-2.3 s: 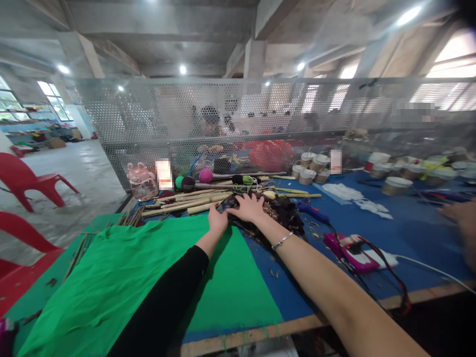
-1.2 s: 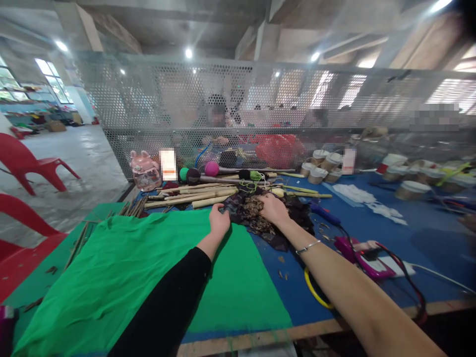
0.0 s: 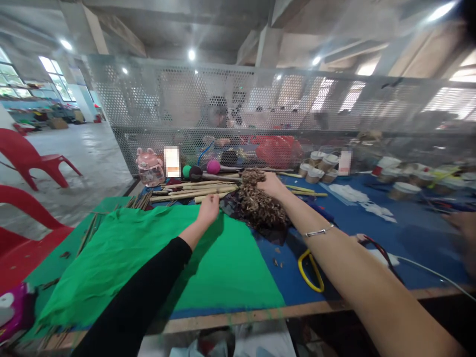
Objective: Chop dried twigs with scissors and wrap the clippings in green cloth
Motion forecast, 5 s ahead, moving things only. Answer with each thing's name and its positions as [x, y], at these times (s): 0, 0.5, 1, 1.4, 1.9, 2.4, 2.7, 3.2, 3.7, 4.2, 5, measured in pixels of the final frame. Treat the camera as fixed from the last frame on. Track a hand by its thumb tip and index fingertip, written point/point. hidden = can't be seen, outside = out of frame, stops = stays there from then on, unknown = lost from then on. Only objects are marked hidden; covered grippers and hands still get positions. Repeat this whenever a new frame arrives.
handful of dried twig clippings: [252, 180] [200, 255] [202, 251] [202, 261] [203, 248] [205, 244] [201, 253] [205, 245] [201, 252] [204, 255] [202, 247]
left hand: [219, 195]/[219, 199] [182, 231]/[186, 222] [192, 224]/[192, 214] [194, 222]/[197, 232] [188, 226]/[195, 216] [205, 250]/[208, 220] [199, 237]/[202, 227] [201, 233]/[199, 220] [193, 219]/[186, 201] [204, 228]/[199, 199] [115, 233]/[96, 233]
right hand: [254, 185]/[248, 181] [192, 243]/[187, 233] [205, 219]/[198, 221] [199, 220]/[201, 231] [218, 206]/[208, 215] [213, 211]/[206, 219] [202, 224]/[197, 231] [215, 205]/[203, 216] [198, 212]/[202, 205] [221, 211]/[207, 206] [238, 267]/[254, 261]

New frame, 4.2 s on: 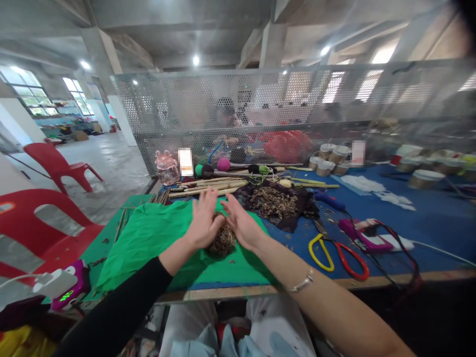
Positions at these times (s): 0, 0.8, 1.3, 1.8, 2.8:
green cloth: [186, 248] [186, 248] [189, 248] [184, 245] [204, 235]
left hand: [220, 214]/[214, 190] [145, 223]/[128, 223] [143, 227]/[134, 234] [139, 215]/[137, 218] [187, 223]/[197, 213]
right hand: [235, 197]/[222, 195] [251, 251]/[267, 246] [257, 247]/[264, 245] [225, 221]/[226, 215] [213, 211]/[211, 208]

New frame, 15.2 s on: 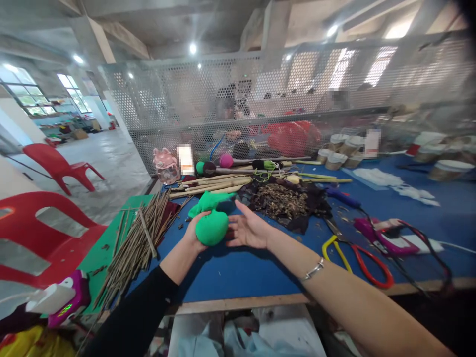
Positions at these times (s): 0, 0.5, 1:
green cloth: [212, 218] [210, 244] [226, 239]
left hand: [213, 213]/[223, 217] [222, 225]/[230, 233] [220, 242]/[231, 221]
right hand: [236, 199]/[222, 218] [205, 275]/[199, 243] [214, 238]/[210, 229]

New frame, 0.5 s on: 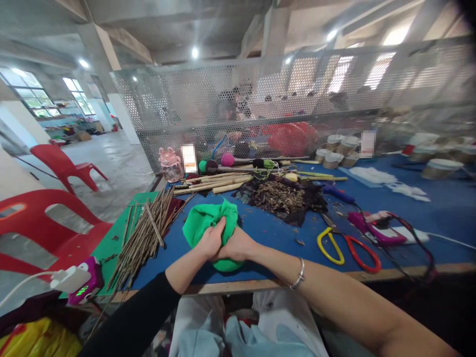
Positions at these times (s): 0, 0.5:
green cloth: [214, 232] [229, 227]
left hand: [225, 215]/[232, 223] [224, 226]/[233, 212]
right hand: [210, 259]/[204, 232] [218, 225]/[214, 219]

